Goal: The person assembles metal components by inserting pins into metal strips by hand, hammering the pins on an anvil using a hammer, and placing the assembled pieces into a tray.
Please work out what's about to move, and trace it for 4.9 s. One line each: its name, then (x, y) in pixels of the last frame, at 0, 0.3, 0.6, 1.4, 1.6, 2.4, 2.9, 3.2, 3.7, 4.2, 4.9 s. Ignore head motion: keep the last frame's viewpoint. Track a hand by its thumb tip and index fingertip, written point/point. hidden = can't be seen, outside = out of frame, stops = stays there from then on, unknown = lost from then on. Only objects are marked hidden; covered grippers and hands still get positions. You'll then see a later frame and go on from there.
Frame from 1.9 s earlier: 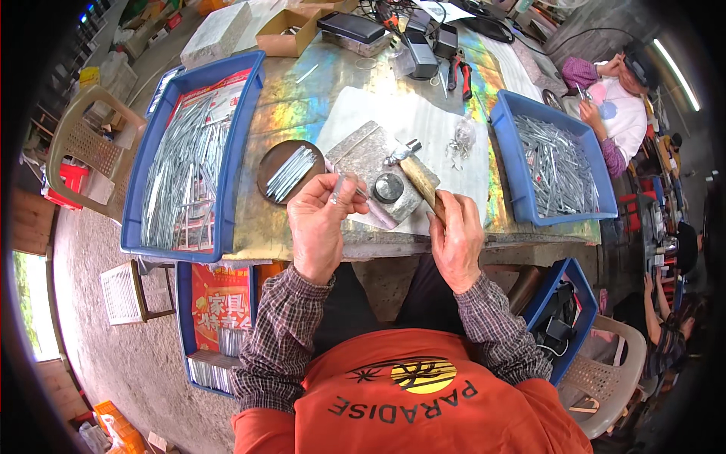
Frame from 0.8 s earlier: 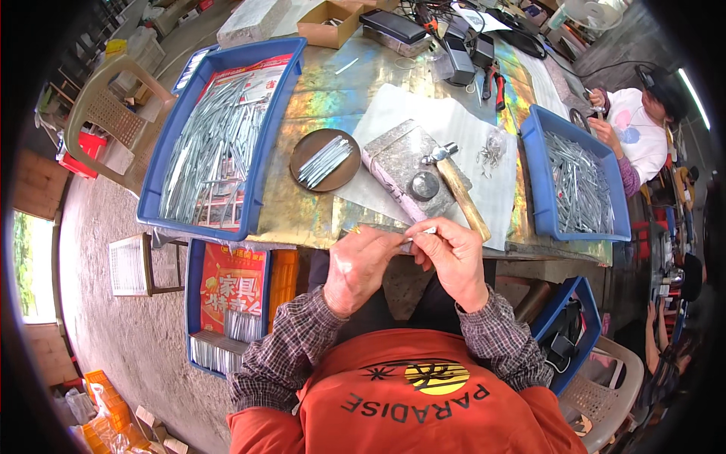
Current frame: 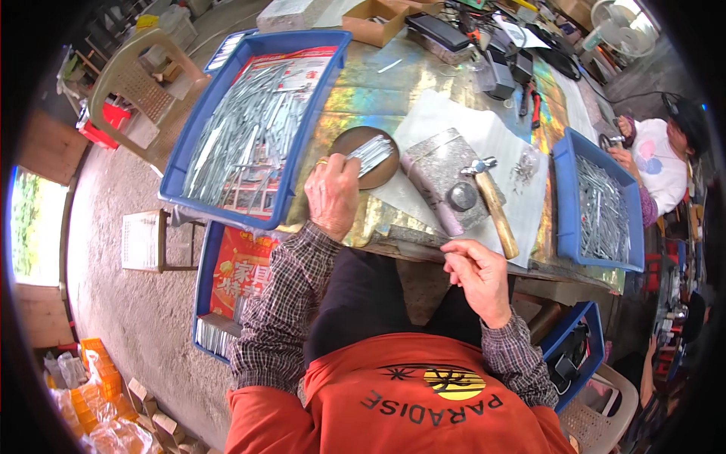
thin metal strip: hidden hidden hidden hidden (253, 154) (343, 164) (414, 168) (431, 170) (450, 166) (441, 160) (447, 200)
tiny metal pin: hidden hidden hidden hidden hidden hidden hidden hidden hidden (530, 212) (473, 228)
left hand: (352, 172)/(354, 168) (300, 166)/(304, 161) (251, 160)/(254, 156) (249, 157)/(248, 154) (247, 157)/(247, 151) (341, 166)/(338, 154) (418, 172)/(418, 161) (436, 176)/(437, 164) (448, 179)/(449, 170) (444, 173)/(444, 165) (452, 206)/(457, 199)
right hand: (450, 257)/(445, 252) (457, 255)/(451, 248) (450, 256)/(445, 249) (472, 256)/(467, 250) (491, 250)/(486, 243) (527, 206)/(528, 201) (520, 196)/(520, 193) (523, 197)/(522, 194) (526, 206)/(530, 203) (532, 217)/(533, 210) (478, 231)/(480, 229)

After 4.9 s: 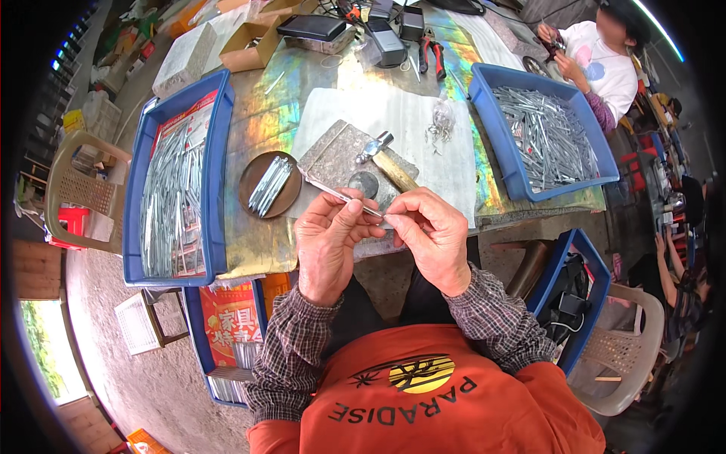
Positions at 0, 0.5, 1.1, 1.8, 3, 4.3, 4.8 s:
thin metal strip: (345, 199) (347, 202) (348, 201) (346, 204) (343, 203) (334, 169) (362, 173)
left hand: (352, 203)/(357, 193) (353, 206)/(356, 196) (354, 205)/(356, 197) (353, 208)/(355, 199) (351, 208)/(353, 200) (348, 176)/(348, 170) (357, 186)/(356, 173)
right hand: (390, 217)/(391, 215) (392, 221)/(397, 218) (393, 218)/(396, 220) (389, 217)/(394, 218) (386, 222)/(390, 219) (416, 209)/(421, 206) (378, 187)/(374, 157)

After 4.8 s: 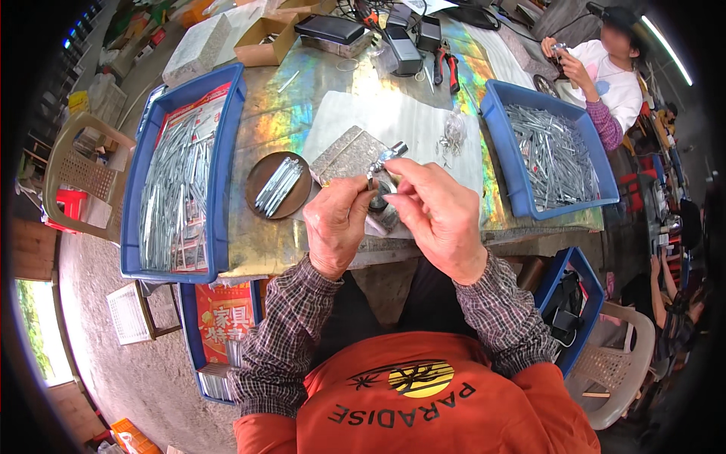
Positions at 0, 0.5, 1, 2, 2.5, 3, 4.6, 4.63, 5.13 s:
ball-peen hammer with wooden handle: (399, 174) (399, 174) (399, 174) (468, 222) (457, 216) (439, 197) (409, 190) stops
thin metal strip: (373, 182) (368, 196) (380, 207) (382, 204) (383, 203) (377, 198) (378, 237) (377, 237) (290, 192)
left hand: (367, 194)/(368, 181) (366, 197)/(371, 182) (364, 195)/(366, 180) (368, 194)/(365, 188) (369, 193)/(366, 186) (363, 189)/(362, 182) (363, 255)/(366, 239) (361, 256)/(364, 241) (279, 205)/(279, 205)
right hand: (391, 198)/(390, 168) (371, 203)/(373, 197) (384, 226)/(387, 209) (459, 248)/(475, 220) (470, 252)/(479, 219) (453, 231)/(456, 204) (379, 234)/(373, 233) (378, 235)/(371, 235) (387, 247)/(380, 239)

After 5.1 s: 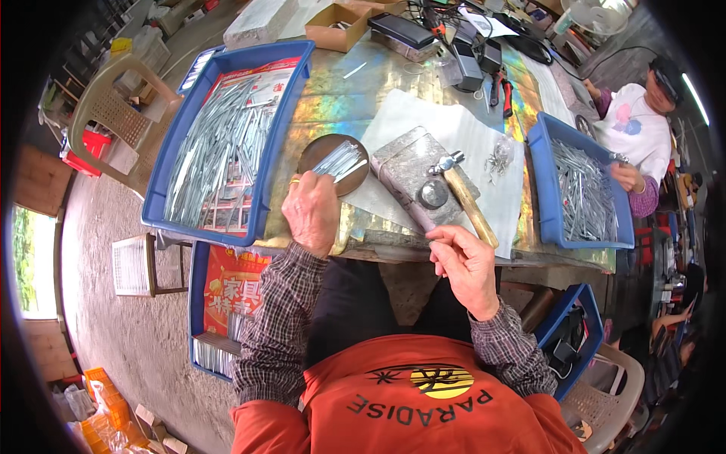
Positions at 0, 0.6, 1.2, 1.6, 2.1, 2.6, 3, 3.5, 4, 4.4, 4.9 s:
thin metal strip: hidden hidden hidden (215, 170) (285, 163) (393, 164) (408, 169) (395, 171) (413, 197) stops
tiny metal pin: hidden hidden hidden hidden hidden hidden hidden (491, 211) (445, 225) stops
left hand: (330, 185)/(330, 185) (240, 188)/(237, 184) (237, 201)/(225, 202) (216, 186)/(215, 176) (292, 175)/(294, 166) (400, 171)/(400, 163) (407, 175)/(408, 169) (412, 184)/(412, 175) (422, 206)/(423, 195) stops
right hand: (434, 245)/(429, 237) (444, 244)/(439, 238) (446, 246)/(441, 241) (515, 210)/(516, 206) (496, 189)/(495, 183) (497, 189)/(498, 188) (507, 201)/(510, 199) (498, 216)/(496, 210) (450, 228)/(452, 224) (454, 229)/(455, 228) (451, 229)/(454, 230)

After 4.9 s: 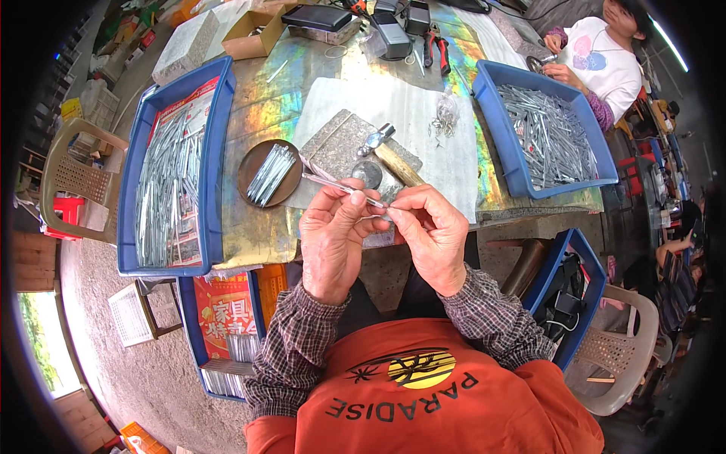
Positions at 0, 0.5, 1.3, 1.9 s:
thin metal strip: (344, 190) (340, 192) (336, 158) (364, 167)
left hand: (355, 196)/(356, 183) (358, 198)/(355, 186) (351, 163)/(348, 164) (359, 174)/(361, 160)
right hand: (392, 210)/(396, 209) (390, 208)/(393, 211) (410, 202)/(414, 200) (391, 186)/(392, 162)

